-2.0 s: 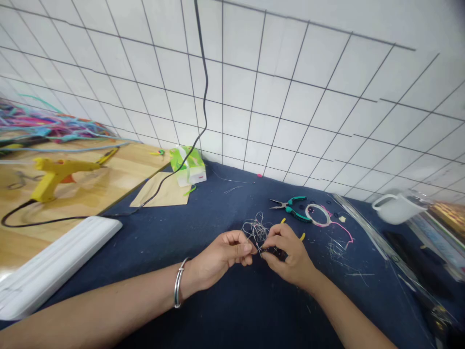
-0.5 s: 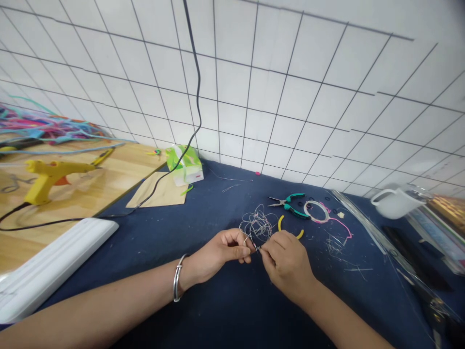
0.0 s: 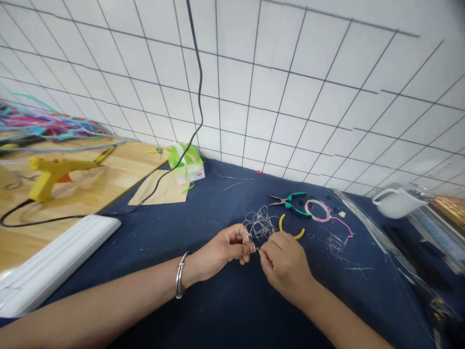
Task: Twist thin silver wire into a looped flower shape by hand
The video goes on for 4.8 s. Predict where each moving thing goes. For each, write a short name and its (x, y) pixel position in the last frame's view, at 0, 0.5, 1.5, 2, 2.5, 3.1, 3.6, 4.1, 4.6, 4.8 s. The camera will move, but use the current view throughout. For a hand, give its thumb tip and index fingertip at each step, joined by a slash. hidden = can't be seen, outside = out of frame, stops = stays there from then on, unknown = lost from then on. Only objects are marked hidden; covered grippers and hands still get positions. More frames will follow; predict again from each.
looped silver wire flower: (259, 226) (258, 229) (256, 227) (255, 226) (253, 228) (253, 229) (251, 228) (249, 231) (249, 235) (249, 235)
left hand: (250, 252)/(249, 244) (252, 250)/(249, 244) (250, 254)/(256, 245) (253, 252)/(253, 248) (252, 248)/(248, 250) (250, 254)/(251, 246) (249, 253)/(252, 245) (251, 246)/(246, 251) (249, 244)/(239, 250) (247, 243)/(238, 249)
right hand: (265, 249)/(265, 258) (263, 249)/(264, 258) (267, 247)/(267, 256) (264, 248)/(264, 254) (259, 254)/(260, 256) (263, 247)/(264, 255) (261, 249)/(261, 255) (258, 253)/(258, 259) (294, 250)/(274, 230) (299, 244)/(275, 225)

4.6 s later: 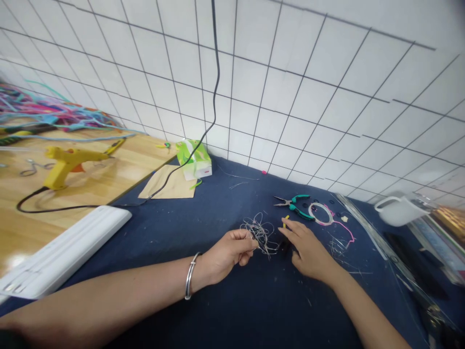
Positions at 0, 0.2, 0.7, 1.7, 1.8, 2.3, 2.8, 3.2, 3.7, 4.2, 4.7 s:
looped silver wire flower: (259, 235) (259, 235) (258, 233) (264, 238) (264, 239) (263, 237) (264, 238) (264, 238) (264, 239) (266, 241) (269, 235)
yellow-handled pliers: (286, 236) (286, 236) (293, 238) (277, 329) (276, 332) (277, 325) (278, 321) (282, 320) (287, 322) (293, 322) (307, 314)
left hand: (259, 243)/(249, 248) (258, 242)/(248, 247) (253, 241)/(245, 246) (259, 253)/(251, 257) (260, 253)/(252, 258) (258, 252)/(253, 255) (259, 253)/(255, 254) (261, 253)/(255, 254) (261, 255)/(254, 255) (263, 256)/(255, 259) (262, 253)/(255, 255)
right hand: (299, 251)/(280, 231) (303, 246)/(281, 227) (302, 240)/(300, 233) (282, 299)/(280, 282) (282, 298)/(279, 283) (281, 296)/(280, 283) (281, 295)/(279, 284) (282, 295)/(280, 283) (285, 296)/(280, 285) (291, 297)/(282, 290) (301, 296)/(291, 293)

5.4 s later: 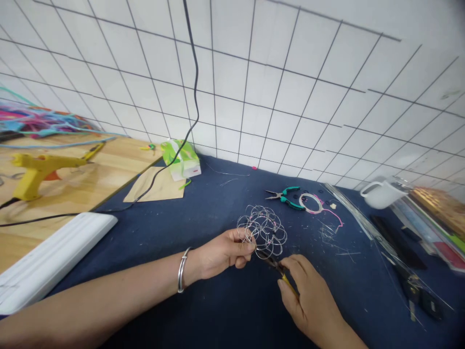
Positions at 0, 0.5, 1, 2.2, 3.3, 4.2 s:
looped silver wire flower: (262, 231) (263, 236) (259, 239) (259, 233) (253, 232) (253, 237)
left hand: (255, 248)/(251, 246) (255, 252)/(252, 249) (253, 253)/(248, 247) (253, 261)/(258, 247) (253, 246)/(244, 245) (254, 250)/(246, 249)
right hand: (285, 281)/(280, 264) (283, 278)/(280, 280) (281, 282)/(276, 281) (287, 274)/(284, 286) (282, 278)/(279, 294) (277, 281)/(273, 287)

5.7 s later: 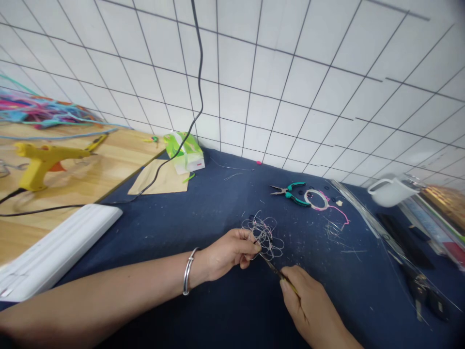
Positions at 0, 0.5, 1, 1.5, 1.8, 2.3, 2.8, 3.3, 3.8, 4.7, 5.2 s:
looped silver wire flower: (262, 236) (264, 239) (264, 240) (265, 241) (264, 240) (264, 241) (266, 244) (262, 233) (262, 229) (268, 243) (271, 247)
left hand: (261, 250)/(255, 248) (261, 254)/(253, 251) (261, 252)/(254, 250) (261, 252)/(252, 249) (261, 251)/(252, 246) (261, 251)/(254, 249) (259, 255)/(254, 249) (259, 245)/(252, 244) (261, 241)/(255, 241) (260, 256)/(256, 250) (260, 258)/(252, 258)
right hand: (285, 282)/(280, 284) (286, 284)/(284, 294) (285, 282)/(283, 294) (284, 286)/(283, 293) (285, 284)/(282, 289) (285, 282)/(283, 288) (285, 287)/(280, 282) (285, 286)/(280, 274) (289, 278)/(284, 271) (289, 285)/(284, 274) (288, 288)/(281, 280)

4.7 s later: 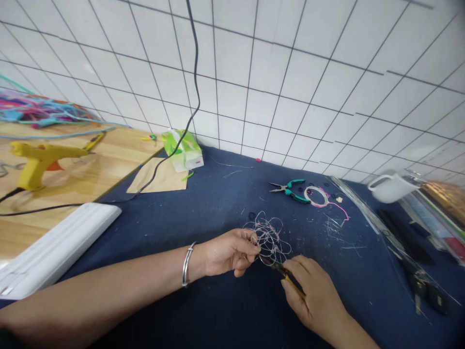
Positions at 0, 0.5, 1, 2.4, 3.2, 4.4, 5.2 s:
looped silver wire flower: (267, 239) (270, 243) (256, 221) (241, 220) (245, 226) stops
yellow-handled pliers: (286, 275) (286, 280) (304, 250) (308, 243) stops
left hand: (259, 252)/(255, 247) (259, 255)/(251, 255) (256, 238)/(255, 232) (235, 235)/(240, 229) (237, 242)/(241, 238) (237, 235)/(239, 233) (236, 234)/(238, 232)
right hand: (288, 281)/(283, 270) (287, 284)/(280, 276) (305, 258)/(303, 244) (262, 239)/(255, 228) (258, 237)/(257, 233) (253, 244)/(254, 244) (259, 239)/(254, 238)

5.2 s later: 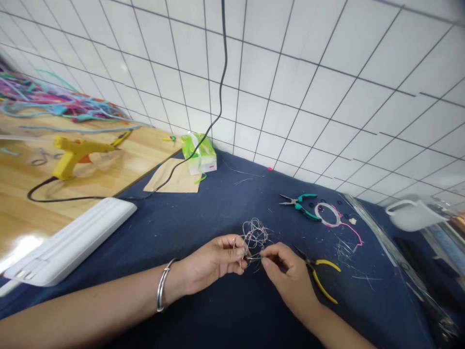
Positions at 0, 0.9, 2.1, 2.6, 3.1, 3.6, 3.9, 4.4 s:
left hand: (245, 252)/(247, 250) (244, 252)/(245, 250) (247, 258)/(249, 255) (248, 257)/(252, 256) (247, 257)/(250, 257) (248, 259)/(251, 258) (248, 258)/(251, 259) (249, 272)/(249, 264)
right hand: (267, 261)/(263, 259) (263, 267)/(251, 271) (256, 269)/(249, 263) (259, 268)/(252, 272) (257, 266)/(254, 269) (259, 264)/(257, 269) (261, 262)/(261, 265) (259, 259)/(259, 268)

